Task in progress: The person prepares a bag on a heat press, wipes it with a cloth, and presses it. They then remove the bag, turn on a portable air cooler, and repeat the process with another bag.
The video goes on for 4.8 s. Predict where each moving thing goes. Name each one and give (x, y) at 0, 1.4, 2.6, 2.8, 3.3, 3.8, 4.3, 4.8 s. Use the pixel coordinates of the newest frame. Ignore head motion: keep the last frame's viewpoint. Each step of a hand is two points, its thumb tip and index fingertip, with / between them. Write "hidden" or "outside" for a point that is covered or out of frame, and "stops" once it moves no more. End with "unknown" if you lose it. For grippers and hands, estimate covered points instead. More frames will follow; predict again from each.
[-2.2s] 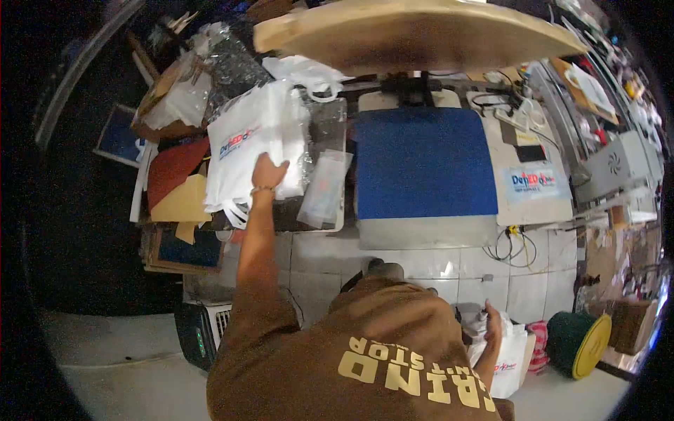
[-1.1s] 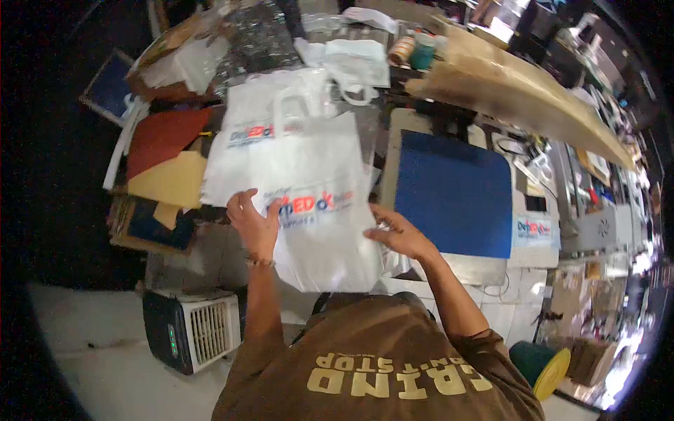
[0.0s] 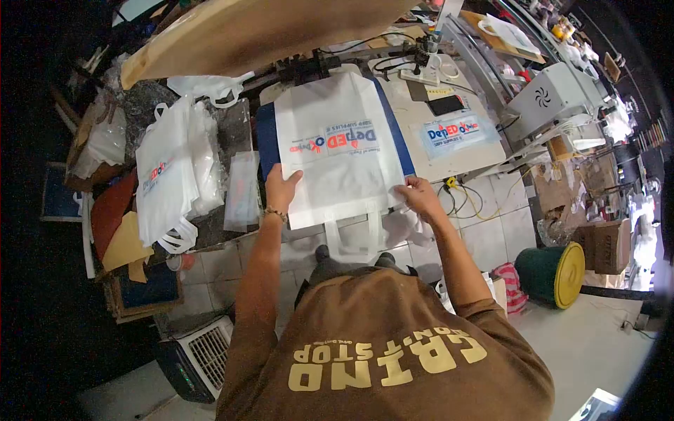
heat press upper platen with handle: (269, 32) (310, 57) (336, 149) (348, 144) (376, 156) (376, 156) (376, 156) (321, 159)
white wiping cloth: (405, 226) (421, 223) (381, 185) (390, 184) (351, 188) (398, 206) (371, 204) (210, 155)
right hand: (394, 185)/(397, 187) (412, 188)/(418, 185) (340, 218)/(356, 215) (347, 209)/(358, 212) (344, 196)/(353, 180) (396, 181)/(364, 174) (379, 179)/(351, 190) (335, 221)/(328, 220)

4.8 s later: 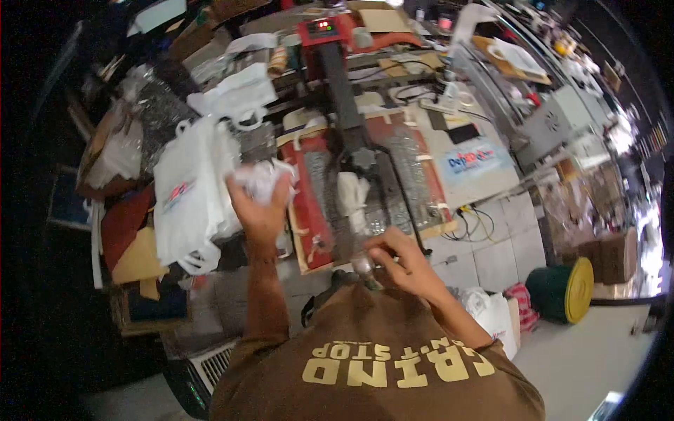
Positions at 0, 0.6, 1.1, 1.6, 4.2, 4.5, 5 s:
heat press upper platen with handle: (363, 189) (352, 183) (355, 180) (379, 182) (331, 64) (337, 48) (337, 48)
white wiping cloth: (263, 181) (265, 193) (264, 199) (271, 213) (254, 195) (315, 164) (397, 180)
left hand: (290, 176)/(261, 163) (274, 206)/(262, 193) (264, 208)/(262, 203) (362, 164)/(340, 153) (249, 197)/(248, 183) (307, 175)/(313, 159) (394, 172)/(400, 156)
right hand: (380, 248)/(372, 247) (366, 258)/(364, 250) (362, 270)/(370, 261) (372, 290)/(388, 265) outside (411, 182)/(413, 160) (413, 192)/(420, 169)

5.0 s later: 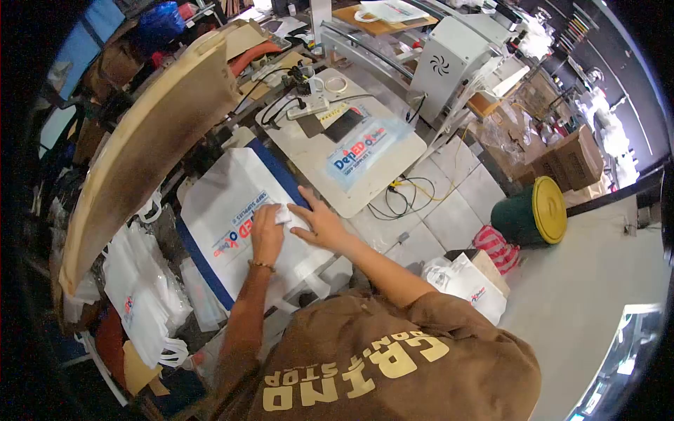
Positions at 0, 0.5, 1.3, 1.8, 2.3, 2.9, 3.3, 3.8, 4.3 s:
white wiping cloth: (284, 216) (225, 251) (275, 205) (263, 202) (246, 239) (278, 223) (265, 234) (271, 232) (263, 194)
left hand: (272, 214)/(270, 197) (229, 245)/(228, 236) (269, 202)/(267, 190) (257, 205)/(251, 196) (243, 239)/(239, 231) (267, 232)/(272, 219) (265, 241)/(265, 228) (269, 233)/(271, 219) (268, 193)/(263, 188)

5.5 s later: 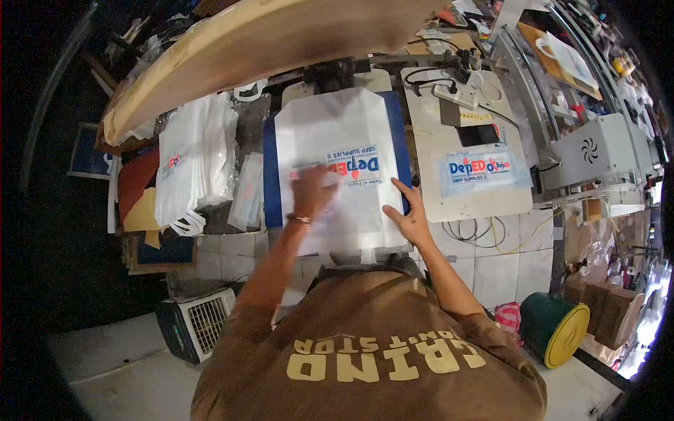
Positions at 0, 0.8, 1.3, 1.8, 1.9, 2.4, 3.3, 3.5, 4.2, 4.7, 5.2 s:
white wiping cloth: (331, 183) (352, 180) (375, 184) (324, 194) (309, 191) (366, 161) (381, 225) stops
left hand: (342, 182)/(334, 171) (362, 185)/(358, 170) (376, 182)/(369, 169) (335, 183)/(329, 169) (323, 179)/(316, 169) (356, 157)/(351, 148) (364, 146)/(369, 136) (369, 145)/(377, 138) (364, 159)/(364, 158) (358, 169)/(359, 168) (354, 177)/(355, 177)
right hand: (384, 207)/(394, 179) (387, 206)/(408, 169) (388, 206)/(409, 169) (390, 207)/(411, 169) (390, 207)/(407, 169) (389, 206)/(395, 177) (382, 229)/(387, 216) stops

